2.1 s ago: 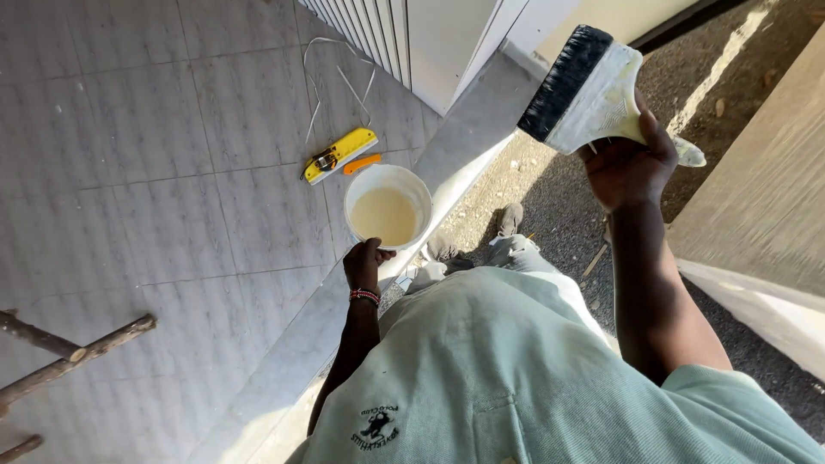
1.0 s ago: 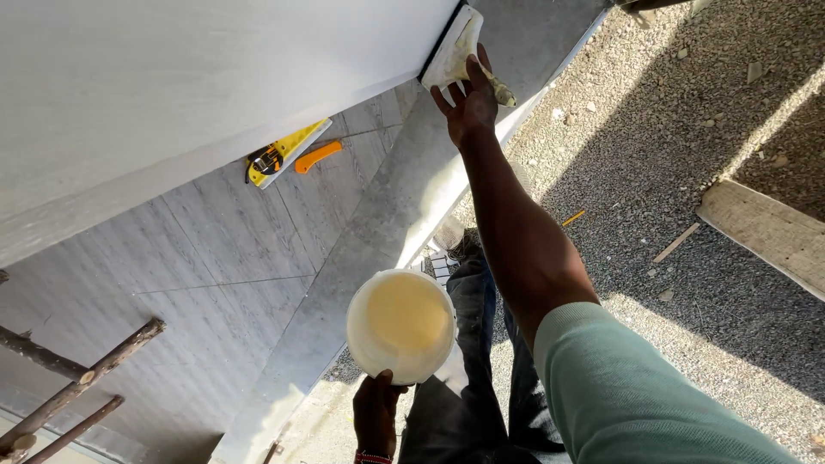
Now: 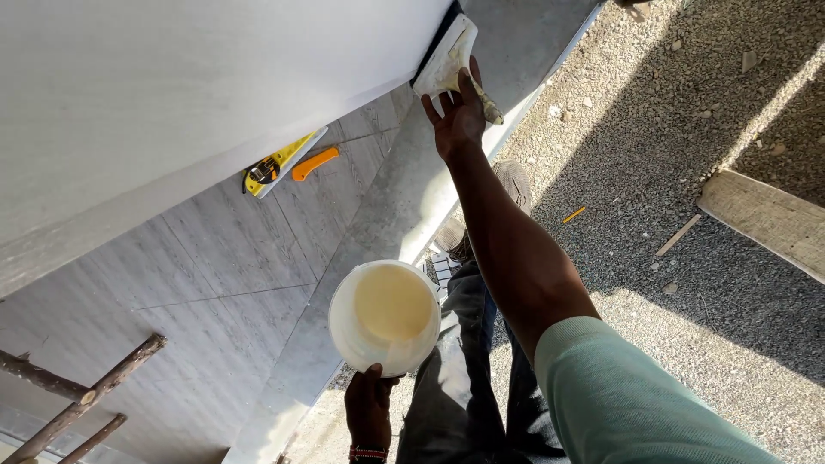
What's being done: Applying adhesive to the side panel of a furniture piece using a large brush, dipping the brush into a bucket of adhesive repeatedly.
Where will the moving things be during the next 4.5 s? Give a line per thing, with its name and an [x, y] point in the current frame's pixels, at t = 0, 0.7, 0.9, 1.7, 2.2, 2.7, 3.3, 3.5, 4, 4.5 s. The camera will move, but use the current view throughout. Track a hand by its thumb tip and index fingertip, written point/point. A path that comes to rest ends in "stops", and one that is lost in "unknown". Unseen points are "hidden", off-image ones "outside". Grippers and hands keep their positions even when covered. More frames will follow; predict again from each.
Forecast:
wide white brush with black bristles: [450, 59] [376, 190] [392, 84] [458, 100] [457, 64] [432, 101] hidden hidden hidden hidden
white plastic adhesive bucket: [385, 318] [365, 324] [378, 310] [401, 313] [395, 313] [370, 339] [309, 376] [299, 371] [288, 379] [284, 377]
left hand: [377, 367]/[385, 372] [369, 363]/[369, 380] [368, 359]/[367, 376] [394, 367]/[401, 368] [397, 372]/[397, 365] [362, 387]/[360, 409] [317, 400]/[317, 425] [309, 395]/[313, 414] [303, 401]/[312, 417] [303, 395]/[311, 413]
right hand: [463, 71]/[471, 58] [487, 302]/[469, 191] [463, 135]/[449, 76] [481, 108]/[477, 101] [469, 70]/[479, 59] [464, 129]/[463, 91] unknown

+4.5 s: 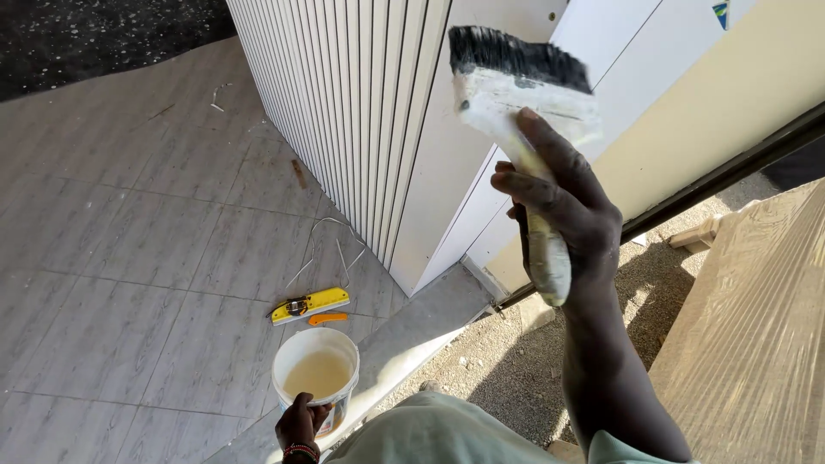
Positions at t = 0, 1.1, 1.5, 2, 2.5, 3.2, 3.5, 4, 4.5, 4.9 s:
wide white brush with black bristles: [526, 116] [433, 215] [453, 69] [478, 28] [466, 87] [355, 286] [362, 322] [410, 315] [409, 307] [448, 248]
white plastic adhesive bucket: [316, 371] [292, 382] [291, 375] [301, 387] [290, 390] [317, 345] [334, 332] [386, 332] [414, 304] [369, 287]
left hand: [312, 397]/[314, 408] [296, 408]/[294, 424] [294, 402]/[293, 419] [301, 412]/[308, 426] [294, 417]/[297, 431] [317, 389]/[317, 390] [329, 365]/[331, 383] [375, 361]/[377, 377] [391, 325]/[389, 347] [348, 312]/[350, 330]
right hand: [511, 192]/[501, 187] [394, 212]/[408, 215] [359, 93]/[367, 101] [395, 94]/[385, 74] [406, 157]/[395, 133] [368, 286]/[374, 280] [373, 315]/[375, 309] [423, 321]/[412, 304] [416, 308]/[410, 296] [475, 233]/[461, 220]

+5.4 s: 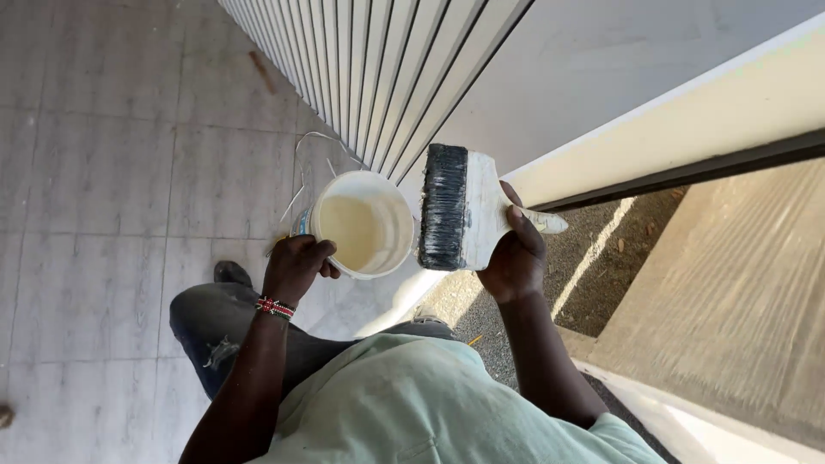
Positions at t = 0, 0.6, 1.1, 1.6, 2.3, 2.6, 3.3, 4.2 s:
wide white brush with black bristles: [478, 210] [496, 284] outside outside outside outside [525, 81] outside
white plastic adhesive bucket: [361, 226] [355, 253] [345, 261] [317, 227] [319, 236] [315, 230] stops
left hand: [333, 253]/[329, 274] [312, 278]/[293, 307] [321, 280]/[312, 294] [299, 244]/[294, 256] [298, 246]/[292, 261] [296, 245]/[291, 260] stops
right hand: [507, 207]/[495, 182] [528, 285]/[523, 265] [763, 249]/outside [622, 46]/[636, 16] [536, 45]/[571, 41] outside [477, 115]/[485, 114] outside

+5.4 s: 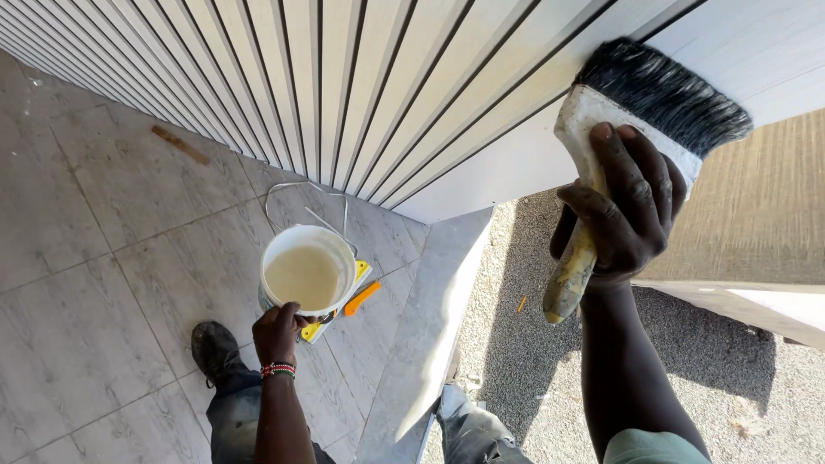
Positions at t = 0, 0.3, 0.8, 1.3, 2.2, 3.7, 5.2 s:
wide white brush with black bristles: [621, 148] [563, 170] [489, 193] [442, 202] [395, 256] [352, 282] [418, 287]
white plastic adhesive bucket: [308, 272] [306, 263] [316, 263] [312, 272] [332, 277] [340, 280] [340, 277]
left hand: [300, 307]/[304, 320] [299, 299]/[303, 311] [307, 294]/[307, 312] [304, 308]/[300, 329] [323, 307]/[323, 322] [332, 309]/[332, 325] [324, 305]/[322, 319]
right hand: [570, 212]/[566, 199] [521, 233]/[519, 210] [457, 205]/[461, 223] [419, 218]/[422, 229] [392, 270]/[397, 273] [352, 287]/[352, 272] [440, 278]/[435, 272]

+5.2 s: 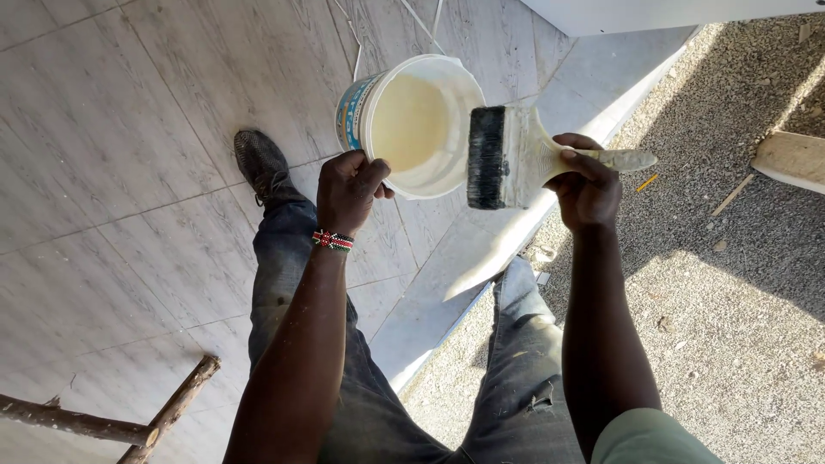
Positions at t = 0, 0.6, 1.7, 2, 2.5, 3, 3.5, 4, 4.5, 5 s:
wide white brush with black bristles: [528, 157] [576, 157] [529, 58] [530, 54] [543, 51] [579, 54] [659, 56] outside outside [615, 35]
white plastic adhesive bucket: [415, 126] [363, 93] [375, 104] [374, 102] [379, 103] [375, 101] [374, 104] [377, 110] [379, 112] [374, 106]
left hand: [385, 167]/[381, 187] [342, 150]/[334, 176] [351, 157]/[342, 181] [351, 155]/[344, 178] [354, 156]/[341, 179] [353, 152]/[343, 175] [355, 152]/[346, 174] [356, 158]/[354, 178] [357, 159]/[353, 179] [351, 157]/[346, 178]
right hand: [568, 153]/[562, 140] [601, 200]/[599, 179] [515, 83]/[515, 81] [516, 80]/[517, 76] [526, 79]/[528, 77] [557, 89]/[552, 81] [614, 109]/[620, 91] [766, 145]/[811, 92] outside [600, 51]/[587, 60]

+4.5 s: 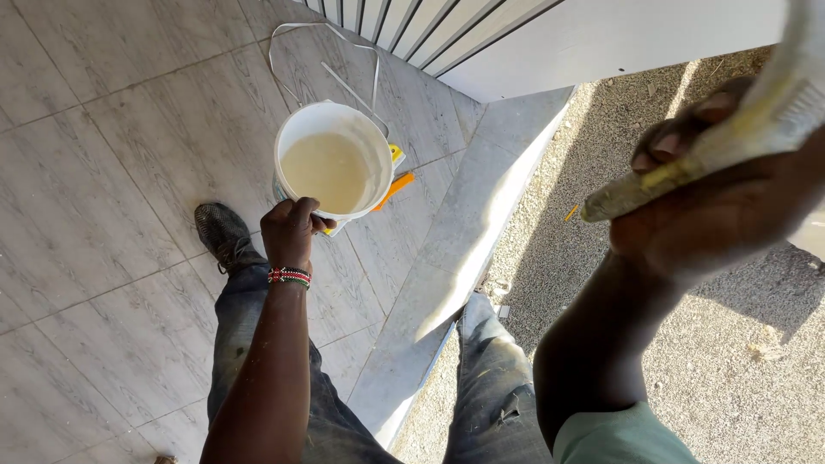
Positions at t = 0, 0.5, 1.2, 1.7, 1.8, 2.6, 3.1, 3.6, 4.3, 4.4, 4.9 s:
wide white brush with black bristles: [767, 113] [511, 90] [454, 115] [448, 120] [449, 113] [471, 121] [564, 106] hidden hidden hidden outside
white plastic adhesive bucket: [333, 161] [328, 157] [328, 169] [330, 168] [331, 168] [342, 171] [373, 198] [440, 295] [413, 302] stops
left hand: [317, 203]/[314, 221] [311, 202]/[308, 221] [308, 215]/[300, 240] [311, 215]/[301, 240] [312, 214]/[303, 239] [322, 219]/[313, 243] [355, 234]/[346, 253] [413, 324]/[412, 345] [398, 332]/[400, 350] [397, 331]/[395, 351] [401, 351]/[397, 383]
right hand: [782, 124]/[705, 102] [502, 102]/[496, 110] [449, 118]/[440, 126] [446, 123]/[438, 135] [448, 115]/[441, 124] [475, 128]/[466, 138] [567, 115]/[551, 125] unknown

